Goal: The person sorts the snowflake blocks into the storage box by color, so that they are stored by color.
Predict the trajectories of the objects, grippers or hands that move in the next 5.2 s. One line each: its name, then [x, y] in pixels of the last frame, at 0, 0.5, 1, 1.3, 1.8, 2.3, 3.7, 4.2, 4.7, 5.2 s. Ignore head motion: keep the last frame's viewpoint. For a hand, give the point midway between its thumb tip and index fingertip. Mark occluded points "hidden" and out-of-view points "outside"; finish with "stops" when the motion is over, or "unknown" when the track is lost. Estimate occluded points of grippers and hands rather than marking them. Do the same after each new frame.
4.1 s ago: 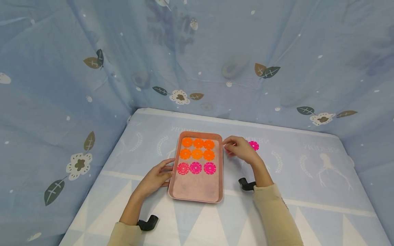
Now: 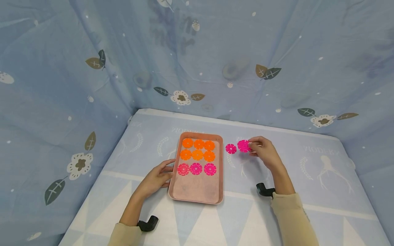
pink snowflake block: [245, 146] [230, 148] [215, 148] [203, 150] [185, 165] [182, 182] [180, 187] stops
right hand: [248, 143] [233, 145] [217, 145] [205, 146] [186, 160] [181, 177] [205, 153] [227, 145] [240, 140] [244, 141]

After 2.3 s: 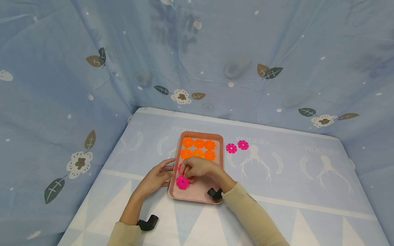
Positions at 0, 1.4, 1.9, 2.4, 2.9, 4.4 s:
right hand: [181, 176] [206, 153] [228, 144] [241, 139] [245, 141] [247, 142]

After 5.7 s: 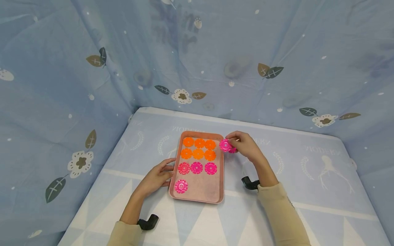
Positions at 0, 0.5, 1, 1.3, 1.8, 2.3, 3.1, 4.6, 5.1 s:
pink snowflake block: [226, 146] [210, 152] [195, 164] [194, 175] [196, 185] [194, 189] stops
right hand: [226, 139] [210, 147] [195, 158] [192, 168] [191, 178] [194, 171] [214, 149] [232, 144] [231, 147]

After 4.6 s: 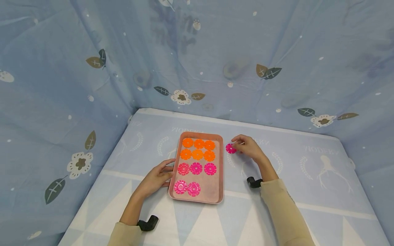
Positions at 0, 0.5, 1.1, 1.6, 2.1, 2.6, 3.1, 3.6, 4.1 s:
pink snowflake block: [231, 148] [231, 148] [231, 148] [232, 148] [229, 146] [219, 152] [208, 166] [206, 181] hidden
right hand: [231, 144] [231, 148] [233, 145] [234, 144] [230, 141] [219, 147] [205, 160] [202, 175] unknown

